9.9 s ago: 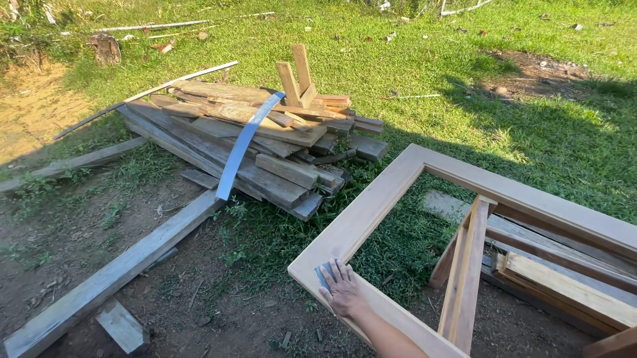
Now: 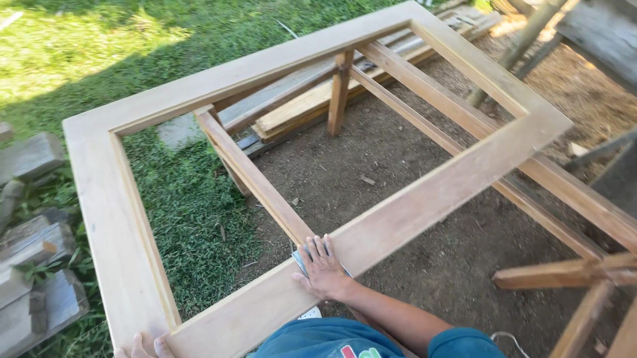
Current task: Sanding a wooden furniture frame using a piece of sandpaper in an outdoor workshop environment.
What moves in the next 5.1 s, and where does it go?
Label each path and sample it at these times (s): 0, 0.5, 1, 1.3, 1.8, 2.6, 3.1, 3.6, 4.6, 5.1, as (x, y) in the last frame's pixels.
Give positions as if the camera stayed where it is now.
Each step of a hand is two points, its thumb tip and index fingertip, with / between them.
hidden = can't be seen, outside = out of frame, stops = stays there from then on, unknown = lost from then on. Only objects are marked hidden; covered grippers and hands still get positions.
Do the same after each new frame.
blue-gray sandpaper piece: (315, 264) (320, 262) (433, 189) (410, 197) (340, 248) (334, 247) (243, 287) (360, 232) (323, 258) (337, 244)
right hand: (295, 276)/(303, 245) (301, 280)/(299, 249) (412, 190)/(415, 174) (392, 188)/(398, 179) (325, 256)/(320, 238) (319, 267)/(313, 242) (230, 318)/(215, 295) (347, 243)/(339, 224) (308, 275)/(300, 248) (323, 260)/(314, 238)

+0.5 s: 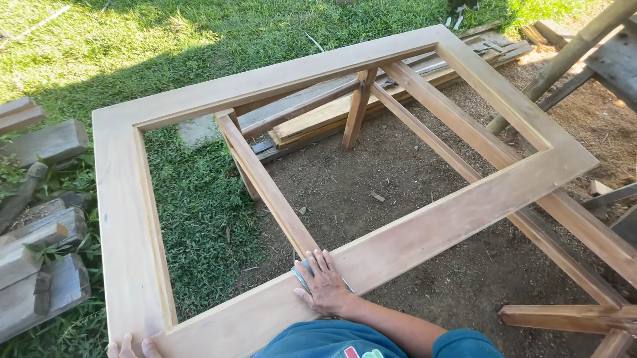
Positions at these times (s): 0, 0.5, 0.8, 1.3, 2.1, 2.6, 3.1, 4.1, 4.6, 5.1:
blue-gray sandpaper piece: (317, 275) (439, 216) (415, 221) (339, 264) (333, 263) (237, 292) (361, 250) (320, 272) (336, 260) (450, 214)
right hand: (296, 292)/(298, 260) (417, 214)/(422, 198) (397, 209)/(405, 201) (323, 270)/(319, 251) (316, 281)/(312, 254) (221, 321)/(209, 296) (346, 259)/(340, 240) (303, 288)/(299, 259) (321, 274)/(314, 250) (432, 203)/(442, 189)

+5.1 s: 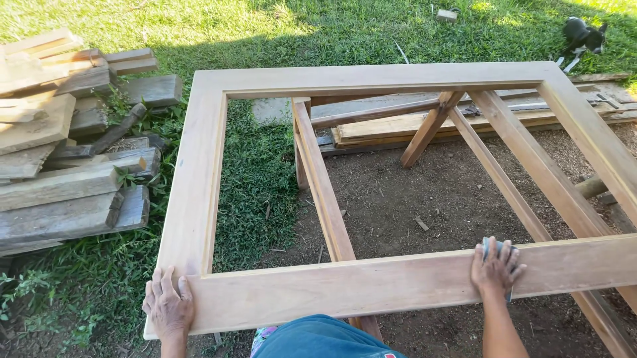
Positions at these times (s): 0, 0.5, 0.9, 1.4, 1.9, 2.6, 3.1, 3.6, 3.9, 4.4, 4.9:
blue-gray sandpaper piece: (496, 261) (443, 256) (382, 273) (517, 268) (402, 272) (523, 280) (394, 277) (484, 266) (513, 275) (382, 284) (482, 273)
right hand: (478, 243)/(494, 232) (422, 245)/(441, 230) (363, 281)/(366, 256) (502, 252)/(521, 244) (378, 276)/(392, 251) (507, 267)/(530, 263) (368, 281)/(381, 254) (465, 258)/(484, 242) (502, 255)/(527, 254) (360, 294)/(369, 265) (463, 267)/(475, 249)

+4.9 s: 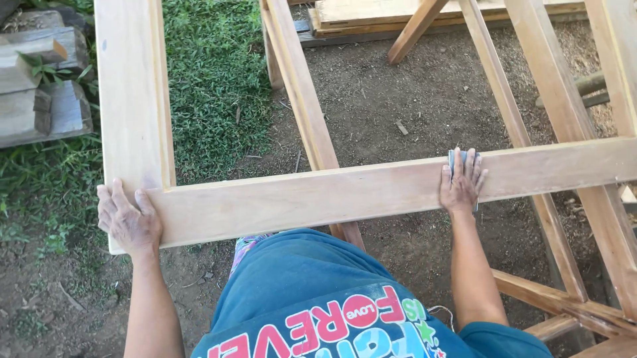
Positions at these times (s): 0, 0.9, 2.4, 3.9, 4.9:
blue-gray sandpaper piece: (463, 171) (394, 180) (483, 169) (339, 179) (464, 166)
right hand: (445, 166)/(459, 147) (376, 190)/(378, 164) (466, 154)/(495, 145) (317, 190)/(322, 160) (452, 150)/(476, 143)

